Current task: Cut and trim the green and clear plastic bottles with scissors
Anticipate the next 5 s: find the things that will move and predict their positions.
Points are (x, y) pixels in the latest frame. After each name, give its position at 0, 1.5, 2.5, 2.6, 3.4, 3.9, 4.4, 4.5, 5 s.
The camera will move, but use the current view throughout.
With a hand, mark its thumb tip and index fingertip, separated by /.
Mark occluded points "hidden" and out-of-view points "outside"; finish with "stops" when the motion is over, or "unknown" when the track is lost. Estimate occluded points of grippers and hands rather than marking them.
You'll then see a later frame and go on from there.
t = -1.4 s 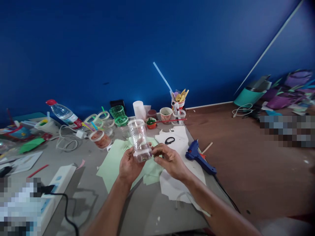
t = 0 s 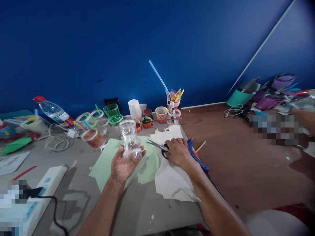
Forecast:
clear plastic bottle section: (130, 140) (148, 154) (124, 139) (119, 140) (115, 140) (114, 140) (115, 141) (114, 141) (121, 142)
black-handled scissors: (162, 147) (171, 132) (152, 167) (150, 167) (151, 165) (150, 165) (149, 163) (149, 163) (152, 152)
curled white tape strip: (188, 193) (191, 192) (190, 205) (189, 205) (189, 202) stops
left hand: (122, 145)/(134, 141) (142, 159)/(153, 152) (119, 144)/(132, 138) (113, 143)/(127, 137) (110, 143)/(120, 137) (110, 142)/(116, 135) (111, 144)/(113, 136) (112, 144)/(113, 136) (108, 143)/(125, 139)
right hand: (168, 152)/(165, 146) (181, 135)/(160, 131) (172, 180)/(149, 177) (168, 177)/(147, 174) (160, 170)/(148, 172) (157, 169)/(148, 172) (154, 166)/(148, 167) (153, 167)/(148, 166) (156, 156)/(150, 157)

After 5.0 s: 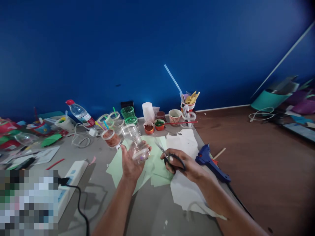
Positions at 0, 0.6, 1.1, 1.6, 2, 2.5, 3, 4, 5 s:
clear plastic bottle section: (135, 142) (130, 138) (129, 140) (131, 141) (129, 142) (127, 141) (129, 138) (126, 140) (146, 146)
black-handled scissors: (167, 155) (164, 167) (163, 168) (165, 164) (163, 166) (164, 165) (165, 164) (164, 165) (170, 154)
curled white tape strip: (207, 209) (207, 209) (206, 209) (206, 210) (207, 210) (207, 210) (207, 210) (207, 210) (213, 212)
left hand: (124, 142)/(139, 140) (125, 142)/(133, 139) (125, 143)/(130, 136) (128, 143)/(136, 138) (117, 145)/(133, 139) (123, 146)/(132, 138) (126, 144)/(132, 137) (122, 144)/(130, 137) (141, 147)/(146, 141)
right hand: (171, 159)/(164, 160) (174, 173)/(160, 174) (170, 174)/(159, 174) (177, 172)/(162, 171) (173, 172)/(160, 175) (173, 168)/(160, 175) (174, 166)/(161, 173) (172, 167)/(161, 173) (180, 159)/(163, 161)

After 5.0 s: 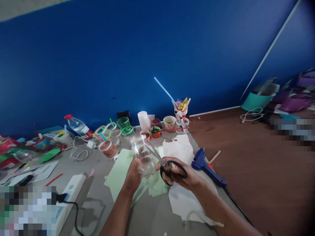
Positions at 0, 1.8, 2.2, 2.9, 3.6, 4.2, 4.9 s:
clear plastic bottle section: (143, 155) (145, 167) (146, 167) (145, 167) (144, 169) (146, 170) (156, 172)
black-handled scissors: (163, 163) (160, 165) (160, 166) (157, 168) (164, 157) (173, 151) (170, 153)
curled white tape strip: (204, 218) (203, 219) (204, 220) (202, 219) (201, 214) (200, 211) (199, 211)
left hand: (137, 157)/(143, 150) (145, 159)/(134, 145) (146, 160)/(134, 145) (147, 159)/(134, 145) (134, 158)/(137, 145) (137, 160)/(142, 148) (150, 166)/(152, 149)
right hand: (172, 167)/(158, 169) (165, 164)/(157, 173) (163, 166)/(156, 172) (156, 172)/(153, 173) (162, 161)/(164, 154) (178, 157)/(173, 149) (156, 167)/(151, 156)

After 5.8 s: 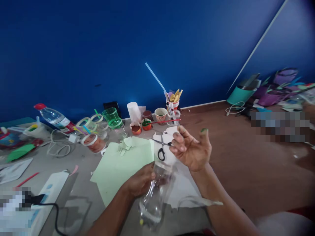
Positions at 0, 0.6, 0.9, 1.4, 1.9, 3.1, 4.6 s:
clear plastic bottle section: (156, 193) (141, 167) (148, 168) (148, 170) (149, 170) (146, 170) (149, 167)
curled white tape strip: (200, 201) (195, 212) (188, 214) hidden hidden (191, 216) (192, 211)
left hand: (154, 174)/(166, 165) (127, 158)/(136, 152) (138, 159)/(144, 145) (134, 156)/(127, 147) (130, 152)/(131, 151) (128, 154)/(130, 156) (132, 154)/(134, 153)
right hand: (204, 127)/(179, 128) (178, 139)/(156, 141) (152, 155)/(147, 149) (143, 173)/(141, 160) (144, 173)/(142, 162) (141, 170)/(142, 157) (143, 171)/(143, 156)

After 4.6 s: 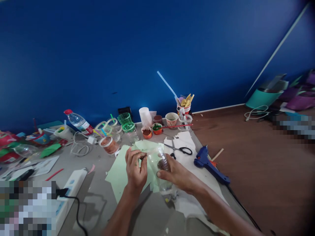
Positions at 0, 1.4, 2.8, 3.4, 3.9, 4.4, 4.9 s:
clear plastic bottle section: (161, 170) (160, 169) (164, 220) (165, 153) (164, 151) (166, 146) (170, 150)
thin white tape strip: (149, 153) (147, 154) (138, 180) (153, 154) (145, 157) (137, 159) (138, 153)
curled white tape strip: (208, 222) (204, 218) (213, 232) hidden hidden (204, 212) (209, 213)
left hand: (144, 156)/(146, 156) (145, 151)/(143, 154) (125, 149)/(124, 153) (143, 156)/(145, 154) (152, 156)/(149, 154) (151, 156)/(152, 160) (132, 151)/(132, 152)
right hand: (156, 173)/(155, 159) (157, 171)/(156, 153) outside/(160, 227) (167, 162)/(169, 140) (170, 160)/(167, 140) (167, 155)/(171, 136) (168, 163)/(168, 143)

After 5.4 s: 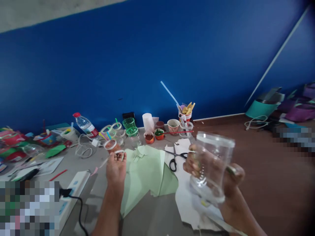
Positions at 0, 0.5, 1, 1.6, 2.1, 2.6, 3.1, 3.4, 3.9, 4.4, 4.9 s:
clear plastic bottle section: (211, 167) (190, 149) (190, 147) (192, 146) (191, 146) (194, 147) (179, 161) (179, 163) (179, 163) (179, 163) (183, 161)
thin white tape strip: (107, 159) (149, 167) (199, 233) (187, 214) (177, 223) outside outside outside outside outside outside
curled white tape strip: (221, 223) (214, 216) (214, 218) (214, 219) (212, 233) outside outside (173, 208) (153, 226) outside (182, 234)
left hand: (118, 149)/(119, 153) (162, 175)/(167, 170) (202, 233)/(208, 219) outside/(205, 222) outside outside outside outside/(182, 235) (151, 207)/(140, 216) (144, 213)/(147, 220) outside
right hand: (213, 157)/(178, 148) (204, 142)/(178, 138) (204, 143)/(185, 137) (204, 143)/(189, 137) (203, 144)/(188, 136) (206, 144)/(188, 135) (190, 161)/(173, 147) (189, 164)/(172, 152) (188, 164)/(173, 153) (189, 165)/(173, 153) (193, 161)/(176, 149)

